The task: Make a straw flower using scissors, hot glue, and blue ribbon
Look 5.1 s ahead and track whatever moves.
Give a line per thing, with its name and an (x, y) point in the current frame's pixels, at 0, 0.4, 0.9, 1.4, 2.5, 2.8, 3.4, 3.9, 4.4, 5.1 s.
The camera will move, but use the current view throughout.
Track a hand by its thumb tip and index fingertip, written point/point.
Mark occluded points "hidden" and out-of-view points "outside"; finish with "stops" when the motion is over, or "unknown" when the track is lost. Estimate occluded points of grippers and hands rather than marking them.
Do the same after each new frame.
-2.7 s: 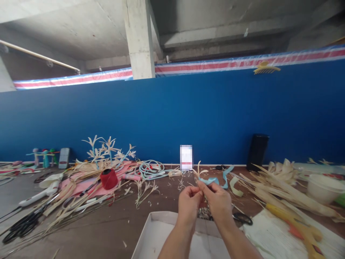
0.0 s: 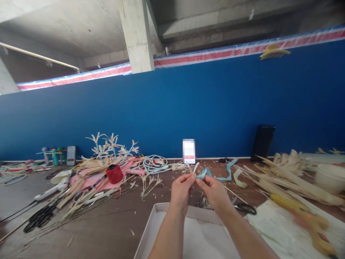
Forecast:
straw flower on a thin stem: (192, 173) (191, 172) (192, 173) (194, 172) (178, 171) (182, 172) (183, 174) (185, 175) (183, 173) (183, 172)
light blue ribbon: (225, 178) (225, 179) (226, 179) (226, 178) (217, 190) (239, 182) (237, 182) (239, 181) stops
left hand: (195, 174)/(195, 175) (193, 174)/(194, 177) (192, 175)/(193, 177) (198, 175)/(198, 179) (181, 171)/(180, 176) (185, 173)/(184, 178) (185, 175)/(184, 179) (187, 176)/(186, 180) (185, 176)/(185, 180) (184, 175)/(184, 178)
right hand: (196, 178)/(194, 180) (197, 178)/(195, 185) (199, 178)/(197, 182) (207, 173)/(206, 171) unknown

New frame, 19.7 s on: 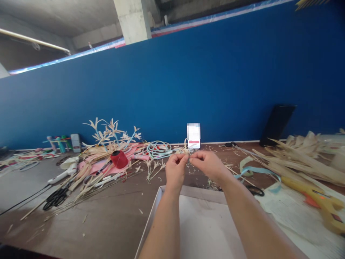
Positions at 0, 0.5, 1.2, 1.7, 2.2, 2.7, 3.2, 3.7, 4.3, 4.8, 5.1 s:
right hand: (192, 160)/(189, 163) (191, 159)/(190, 162) (191, 160)/(191, 164) (191, 160)/(191, 162) (192, 159)/(189, 160) (192, 158)/(190, 159) (191, 158)/(189, 155) (193, 159)/(193, 162) stops

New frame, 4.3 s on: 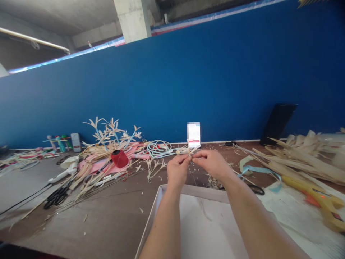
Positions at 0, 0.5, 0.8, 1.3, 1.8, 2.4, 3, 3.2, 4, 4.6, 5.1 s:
left hand: (190, 157)/(191, 155) (189, 156)/(190, 155) (189, 156)/(189, 155) (191, 156)/(191, 157) (190, 156)/(191, 157) (189, 156)/(188, 158) (188, 157)/(186, 161) (188, 157)/(186, 162) (188, 157)/(185, 162) (189, 156)/(187, 160) (191, 155)/(192, 153)

